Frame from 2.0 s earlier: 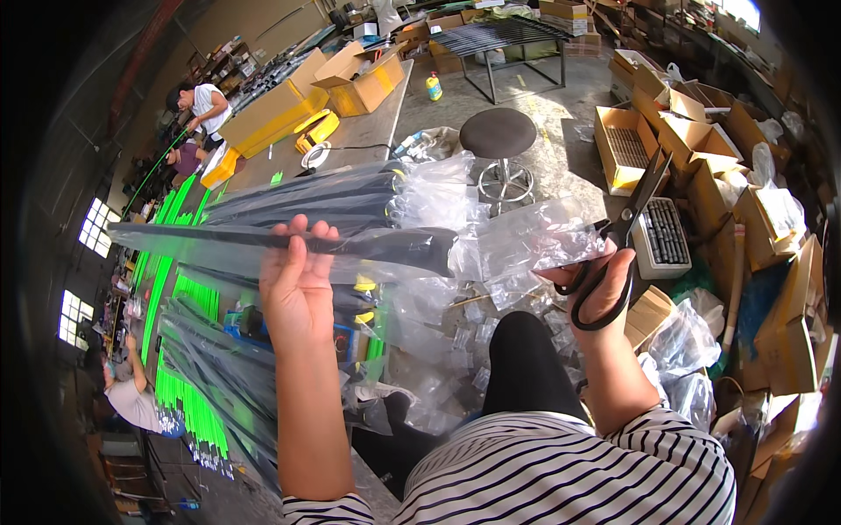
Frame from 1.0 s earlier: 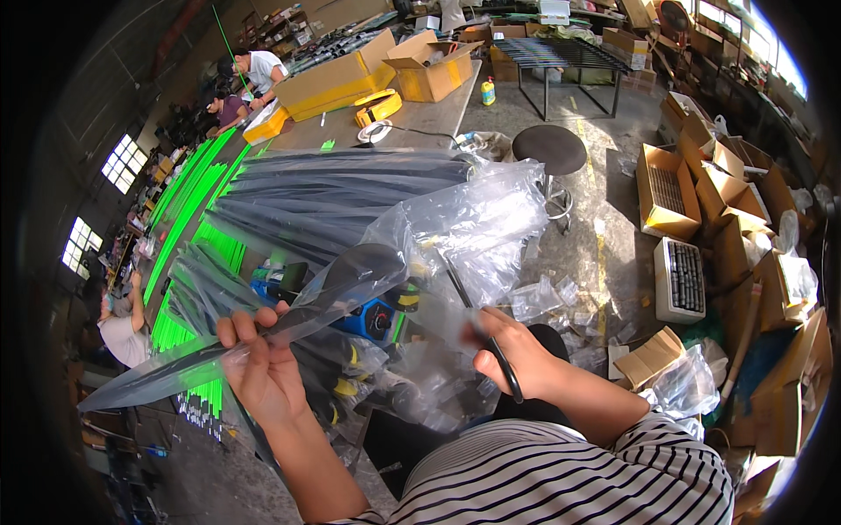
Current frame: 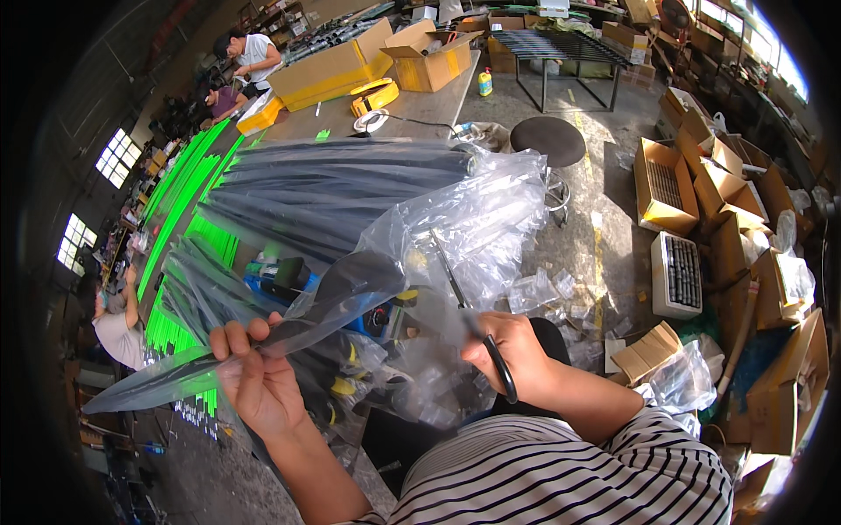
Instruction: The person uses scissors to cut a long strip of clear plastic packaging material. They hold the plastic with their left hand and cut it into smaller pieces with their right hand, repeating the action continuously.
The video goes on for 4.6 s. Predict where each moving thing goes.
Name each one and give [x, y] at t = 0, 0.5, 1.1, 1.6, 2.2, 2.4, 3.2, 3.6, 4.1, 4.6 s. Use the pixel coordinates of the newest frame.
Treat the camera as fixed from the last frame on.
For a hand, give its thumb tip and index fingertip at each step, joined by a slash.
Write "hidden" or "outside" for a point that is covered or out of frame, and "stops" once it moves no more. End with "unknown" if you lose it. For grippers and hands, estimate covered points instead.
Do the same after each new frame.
black scissors: [473, 319] [474, 312] [482, 307] [541, 289] [563, 284] [575, 280] [592, 297] [555, 283] [514, 290] [484, 300]
long black club in plastic sleeve: [273, 341] [280, 345] [280, 348] [216, 368] hidden hidden hidden hidden hidden hidden
long black club in plastic sleeve: hidden hidden hidden hidden hidden hidden [372, 149] [393, 129] [308, 223] [271, 260]
left hand: [256, 356]/[229, 345] [265, 363]/[232, 352] [268, 363]/[232, 352] [209, 361]/[203, 346] [243, 281]/[243, 292] [414, 206]/[404, 212] [404, 147]/[406, 152] [402, 121]/[409, 116] [301, 225]/[308, 208] [262, 263]/[270, 242]
right hand: [452, 361]/[479, 350] [460, 355]/[480, 337] [471, 347]/[490, 340] [551, 321]/[533, 332] [570, 307]/[542, 315] [583, 301]/[552, 310] [598, 314]/[575, 327] [554, 318]/[536, 292] [515, 343]/[486, 302] [471, 360]/[477, 330]

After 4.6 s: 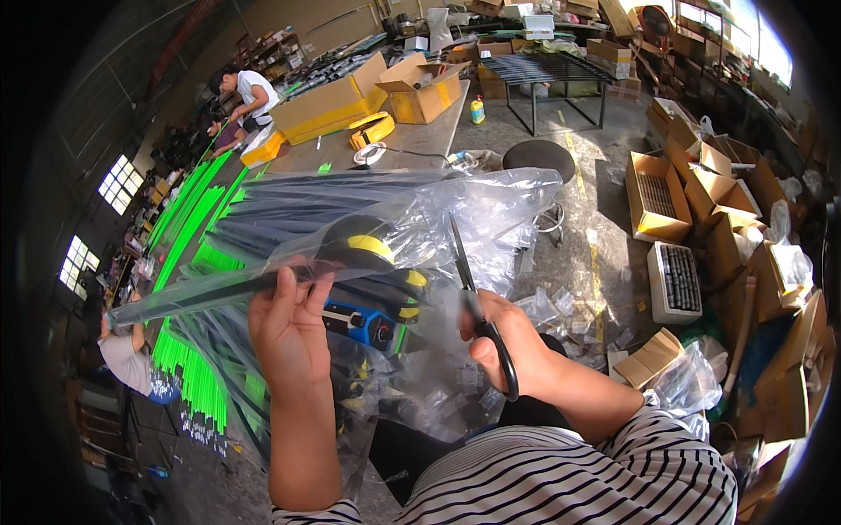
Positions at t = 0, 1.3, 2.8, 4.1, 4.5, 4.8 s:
black scissors: [474, 304] [484, 290] [594, 292] [497, 279] [479, 294] [473, 293]
long black club in plastic sleeve: hidden hidden [355, 208] [318, 230] [291, 255] [289, 263]
left hand: [281, 275]/[288, 258] [296, 275]/[303, 265] [396, 199]/[388, 211] [308, 216]/[319, 220] [277, 243]/[289, 247] [276, 252]/[286, 253]
right hand: [464, 354]/[472, 334] [463, 333]/[489, 321] [595, 311]/[574, 311] [487, 309]/[491, 301] [461, 331]/[481, 330] [456, 334]/[478, 324]

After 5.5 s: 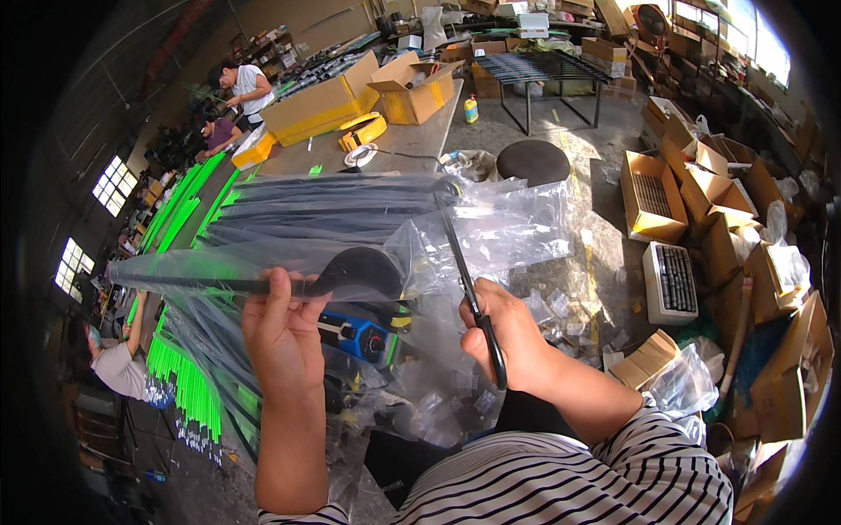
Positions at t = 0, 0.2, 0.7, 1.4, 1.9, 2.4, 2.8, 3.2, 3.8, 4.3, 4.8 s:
black scissors: [472, 297] [471, 293] [522, 292] [550, 287] [584, 240] [600, 170] [602, 116] [587, 85] [568, 71] [550, 68] [576, 136]
long black club in plastic sleeve: [286, 285] [284, 287] [221, 366] hidden hidden hidden hidden hidden hidden hidden hidden
long black club in plastic sleeve: hidden hidden hidden [363, 181] [377, 193] [451, 62] [460, 30] [438, 21] [407, 21] [386, 33] [183, 304]
left hand: [274, 274]/[282, 275] [270, 276]/[281, 276] [238, 366]/[244, 370] [380, 207]/[366, 217] [404, 195]/[405, 202] [466, 64]/[463, 66] [474, 33]/[469, 34] [448, 21]/[443, 23] [417, 26]/[415, 26] [398, 36]/[393, 38] [207, 315]/[211, 315]
right hand: [450, 341]/[478, 331] [454, 334]/[477, 333] [528, 313]/[520, 329] [554, 308]/[543, 323] [583, 246]/[582, 273] [605, 172]/[593, 187] [601, 111]/[586, 130] [594, 82]/[592, 119] [573, 64]/[581, 105] [558, 63]/[568, 107] [581, 135]/[576, 169]

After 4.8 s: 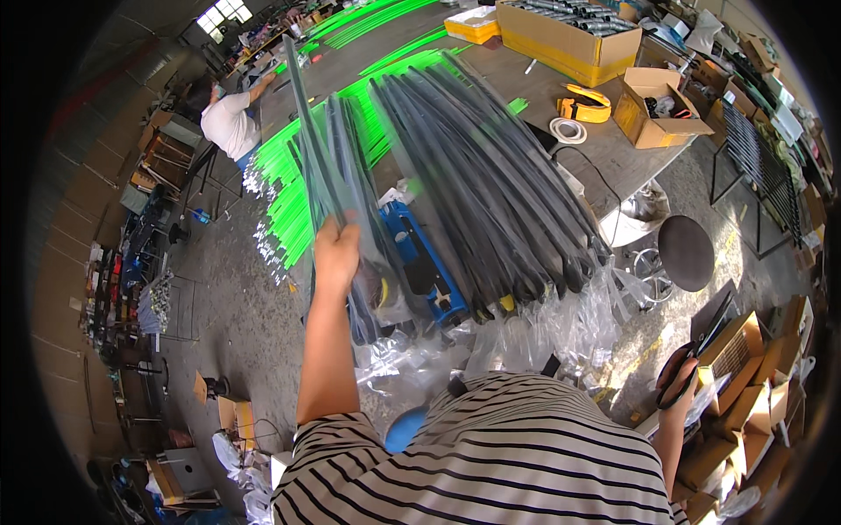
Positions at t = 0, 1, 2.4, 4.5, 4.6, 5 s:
black scissors: [696, 349] [697, 404] [785, 392] [694, 346] stops
long black club in plastic sleeve: hidden [484, 217] [675, 232] [643, 208] [642, 209] [637, 215]
left hand: [353, 226]/[356, 221] [513, 242]/[509, 249] [673, 231]/[672, 225] [660, 217]/[660, 205] [660, 219]/[660, 206] [654, 225]/[653, 204]
right hand: [695, 359]/[673, 360] [699, 411]/[671, 405] [756, 372]/[766, 361] [676, 380]/[667, 370] [678, 379]/[668, 370] [677, 372]/[668, 373]

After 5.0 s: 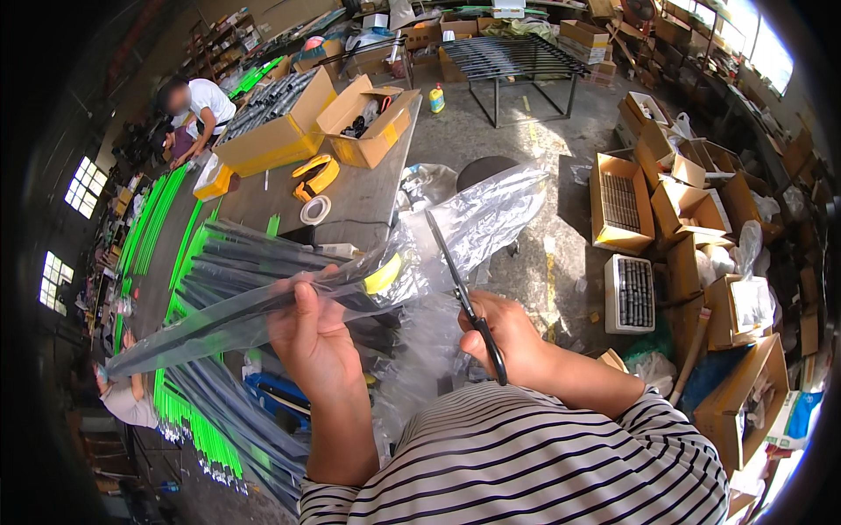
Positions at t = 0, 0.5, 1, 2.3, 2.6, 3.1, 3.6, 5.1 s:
black scissors: [464, 297] [495, 294] [538, 271] [582, 318] [593, 250] [532, 302] [457, 308] [460, 297]
long black club in plastic sleeve: [282, 299] [257, 328] [238, 436] hidden hidden hidden hidden hidden
long black club in plastic sleeve: hidden hidden hidden [315, 276] [329, 273] [268, 301] [280, 297] [287, 304]
left hand: [299, 291]/[293, 274] [282, 318]/[274, 305] [266, 441]/[262, 441] [348, 271]/[348, 277] [355, 276]/[349, 265] [295, 293]/[282, 286] [305, 291]/[285, 281] [316, 307]/[294, 287]
right hand: [455, 342]/[479, 332] [480, 324]/[487, 324] [541, 270]/[541, 296] [582, 323]/[566, 333] [572, 270]/[549, 267] [534, 330]/[524, 319] [466, 343]/[448, 329] [456, 330]/[470, 332]

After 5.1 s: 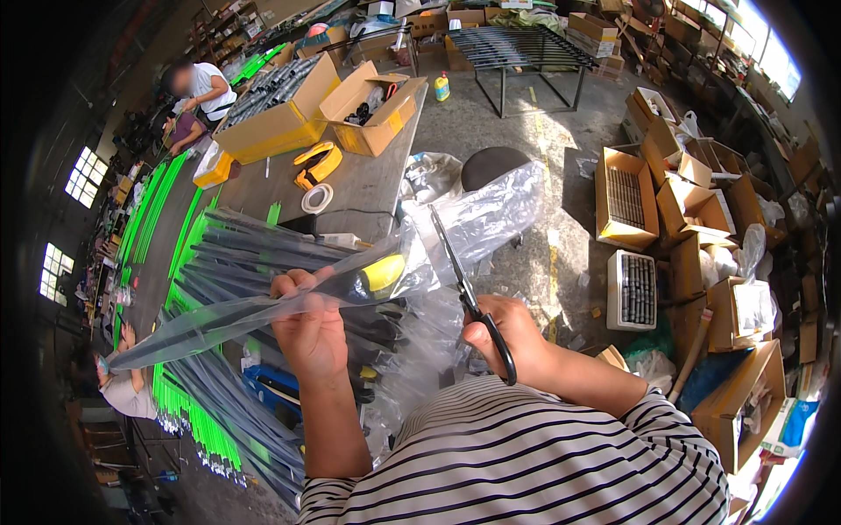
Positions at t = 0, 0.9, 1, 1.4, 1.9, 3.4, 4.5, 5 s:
black scissors: [469, 297] [552, 274] [546, 280] [554, 287] [615, 321] [459, 323] [469, 303] [473, 296]
long black club in plastic sleeve: [286, 302] [221, 426] [234, 418] hidden hidden hidden hidden hidden
long black club in plastic sleeve: hidden hidden hidden hidden [316, 291] [257, 295] [280, 298] [285, 305]
left hand: [318, 306]/[294, 284] [246, 426]/[243, 427] [259, 423]/[255, 427] [253, 358]/[250, 361] [361, 286]/[363, 291] [266, 285]/[265, 276] [288, 295]/[284, 280] [293, 299]/[293, 290]
right hand: [465, 332]/[477, 332] [557, 271]/[546, 293] [550, 270]/[543, 293] [558, 284]/[547, 308] [620, 319]/[602, 340] [466, 360]/[452, 332] [464, 348]/[482, 341] [459, 343]/[482, 331]

